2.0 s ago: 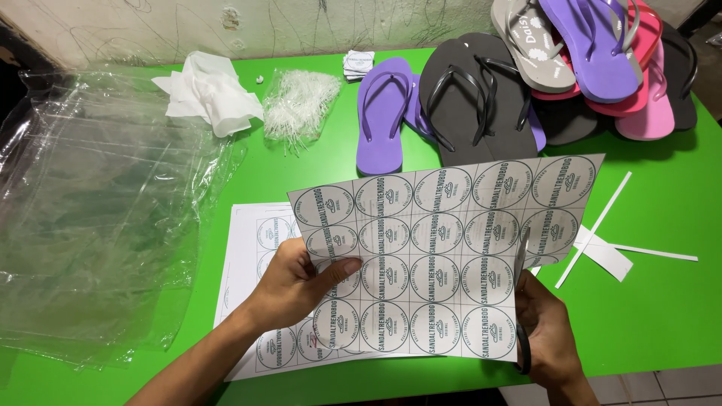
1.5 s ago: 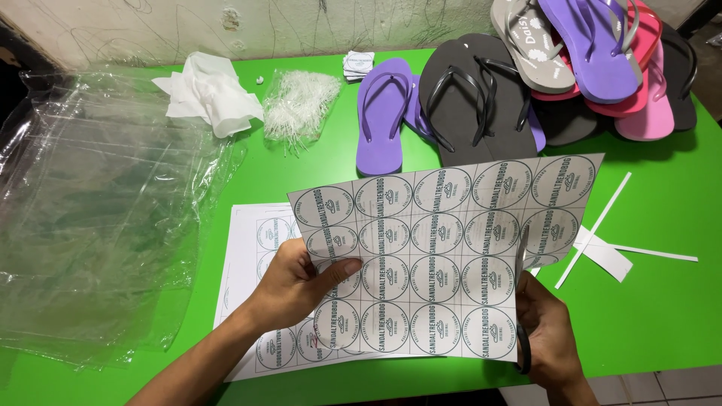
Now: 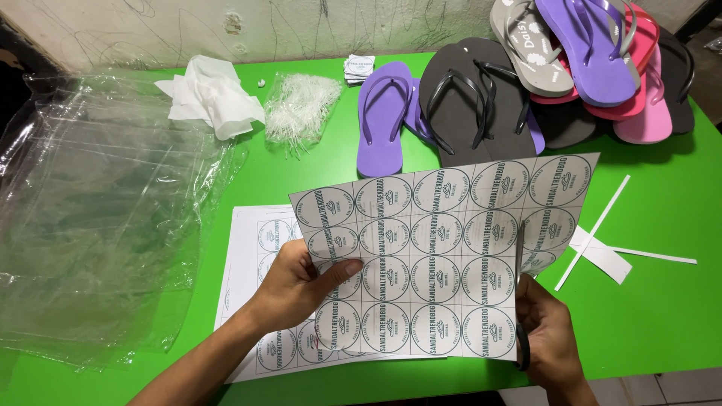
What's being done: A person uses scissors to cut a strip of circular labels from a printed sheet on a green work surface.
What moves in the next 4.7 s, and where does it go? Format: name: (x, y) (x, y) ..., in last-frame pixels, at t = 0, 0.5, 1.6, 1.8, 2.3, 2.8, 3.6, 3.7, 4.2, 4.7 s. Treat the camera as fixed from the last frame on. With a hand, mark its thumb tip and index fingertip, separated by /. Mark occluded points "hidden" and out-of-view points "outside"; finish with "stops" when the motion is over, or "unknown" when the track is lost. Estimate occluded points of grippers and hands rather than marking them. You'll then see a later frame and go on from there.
printed sheet of circular labels: (429, 259) (429, 260) (441, 285) (441, 285) (439, 283) (436, 272) (435, 304) stops
black-handled scissors: (520, 285) (520, 285) (532, 292) (532, 293) (532, 290) (529, 290) (540, 285) stops
left hand: (357, 266)/(347, 281) (357, 267)/(361, 273) (367, 283)/(342, 298) (367, 283)/(340, 298) (367, 283)/(339, 299) (364, 284)/(369, 278) (368, 286)/(342, 302) stops
right hand: (475, 329)/(495, 303) (476, 330)/(507, 314) (485, 326)/(500, 291) (486, 324)/(500, 294) (487, 327)/(504, 302) (485, 321)/(511, 308) (488, 321)/(505, 271) (489, 322)/(503, 272) (488, 326)/(508, 294) (488, 325)/(507, 292)

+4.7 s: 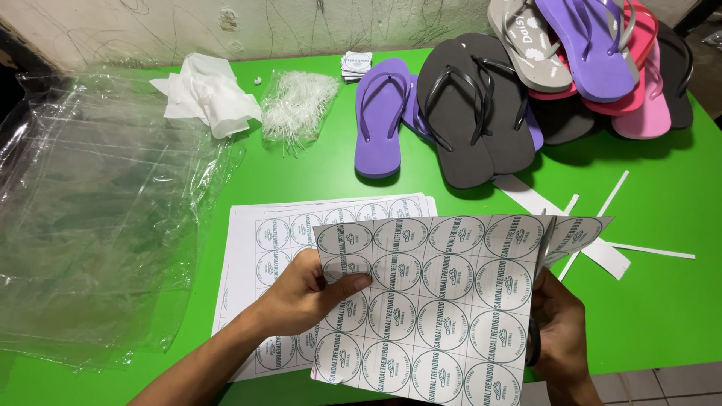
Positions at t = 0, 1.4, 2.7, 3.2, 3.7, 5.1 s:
printed sheet of circular labels: (432, 304) (430, 316) (413, 252) (411, 251) (399, 217) (450, 173)
black-handled scissors: (536, 284) (547, 283) (555, 273) (544, 275) (552, 285) (494, 307)
left hand: (367, 283)/(339, 300) (373, 290)/(365, 301) (356, 251)/(331, 275) (361, 255)/(336, 280) (352, 245)/(357, 231) (384, 192)/(371, 212)
right hand: (487, 323)/(506, 290) (501, 314)/(511, 279) (525, 296)/(518, 279) (496, 302)/(514, 275) (519, 314)/(518, 273) (470, 341)/(477, 307)

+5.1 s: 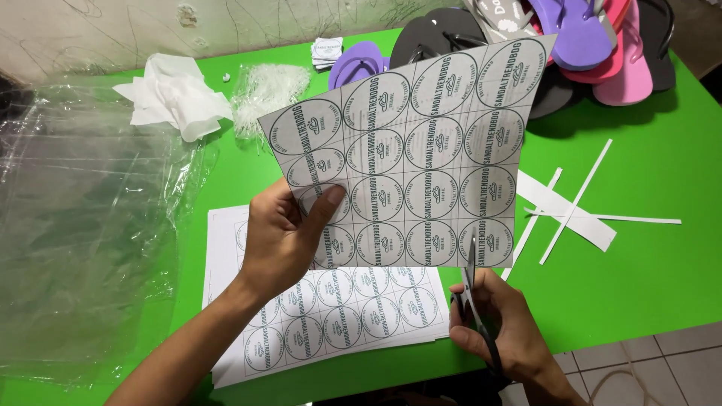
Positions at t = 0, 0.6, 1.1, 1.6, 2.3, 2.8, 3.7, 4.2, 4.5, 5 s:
printed sheet of circular labels: (406, 167) (420, 165) (420, 171) stops
left hand: (340, 193)/(331, 215) (350, 191)/(341, 216) (352, 198)/(332, 229) (353, 199)/(346, 221) (354, 197)/(360, 206) (355, 197)/(352, 215) (356, 201)/(362, 202) (357, 203)/(348, 224) (357, 199)/(339, 228) (356, 201)/(350, 220)

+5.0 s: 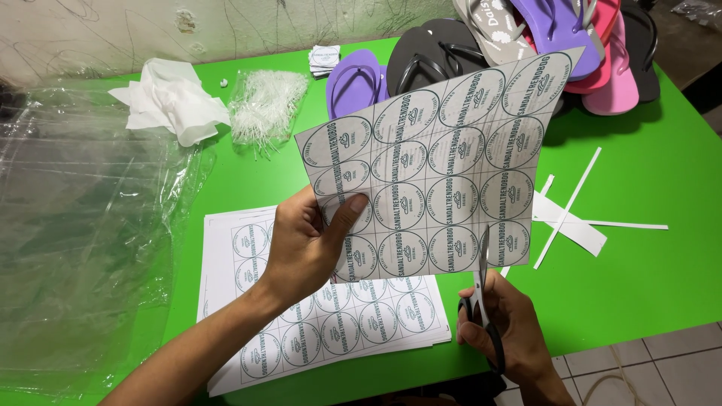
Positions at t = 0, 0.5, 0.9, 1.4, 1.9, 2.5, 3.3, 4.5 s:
printed sheet of circular labels: (428, 176) (427, 174) (427, 174) (425, 174) (426, 173) (442, 193) (440, 191) (458, 216)
black-handled scissors: (479, 293) (480, 291) (480, 291) (481, 290) (481, 289) (489, 291) (488, 289) (495, 296)
left hand: (362, 202)/(355, 221) (363, 202)/(355, 223) (362, 201)/(343, 227) (362, 200)/(337, 229) (363, 202)/(335, 231) (373, 215)/(349, 240) (374, 214)/(352, 238) (382, 225)/(395, 209)
right hand: (457, 327)/(464, 301) (455, 324)/(465, 304) (456, 323)/(465, 305) (456, 321)/(466, 306) (454, 319)/(470, 307) (460, 321)/(470, 299) (461, 315)/(472, 302) (461, 318)/(473, 320)

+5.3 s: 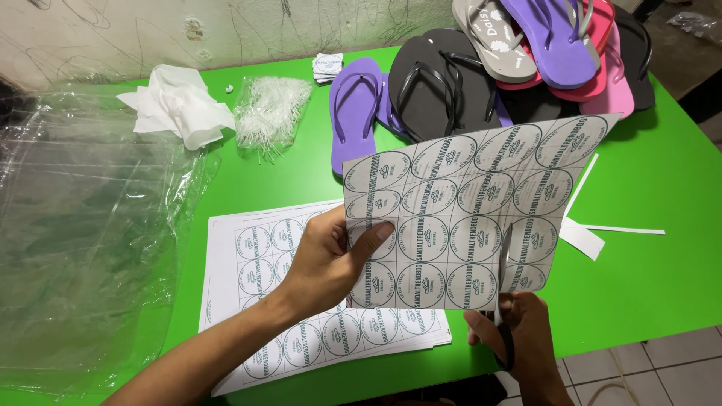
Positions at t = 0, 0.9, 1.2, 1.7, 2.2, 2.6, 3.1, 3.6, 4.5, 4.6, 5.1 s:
printed sheet of circular labels: (459, 218) (459, 217) (458, 217) (459, 219) (445, 205) (454, 228) (455, 219) (459, 234) (468, 239) stops
black-handled scissors: (499, 297) (499, 294) (500, 294) (505, 294) (494, 302) (497, 302) (498, 293) (505, 293) (510, 287) stops
left hand: (389, 229)/(400, 223) (389, 229)/(399, 227) (388, 229)/(402, 218) (389, 231)/(397, 235) (376, 222)/(381, 224) (380, 225)/(392, 206) (389, 232)/(398, 227) (396, 240)/(405, 241) (402, 248)/(388, 267) stops
right hand: (464, 311)/(479, 325) (463, 310)/(484, 328) (465, 311)/(474, 325) (467, 315)/(479, 326) (471, 333)/(469, 314) (481, 337)/(472, 317) (467, 322)/(467, 295) (475, 323)/(474, 261) (471, 327)/(481, 273) stops

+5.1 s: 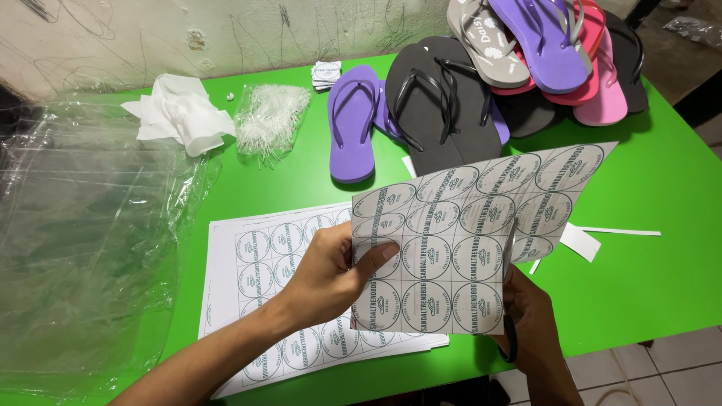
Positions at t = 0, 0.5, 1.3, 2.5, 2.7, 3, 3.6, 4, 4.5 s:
printed sheet of circular labels: (459, 240) (459, 240) (459, 238) (455, 276) (455, 275) (455, 273) (454, 271) (454, 271) (449, 259)
left hand: (396, 249)/(387, 267) (395, 250)/(398, 259) (396, 248)/(406, 249) (402, 259)/(385, 279) (403, 260)/(391, 278) (402, 259)/(386, 281) (402, 258)/(377, 280) (401, 258)/(376, 280) (397, 249)/(390, 266)
right hand: (468, 332)/(477, 270) (466, 326)/(477, 276) (462, 327)/(478, 287) (490, 295)/(484, 283) (482, 302)/(480, 278) (478, 312)/(480, 285) (490, 300)/(492, 299) (480, 311)/(487, 297) (468, 325)/(481, 292)

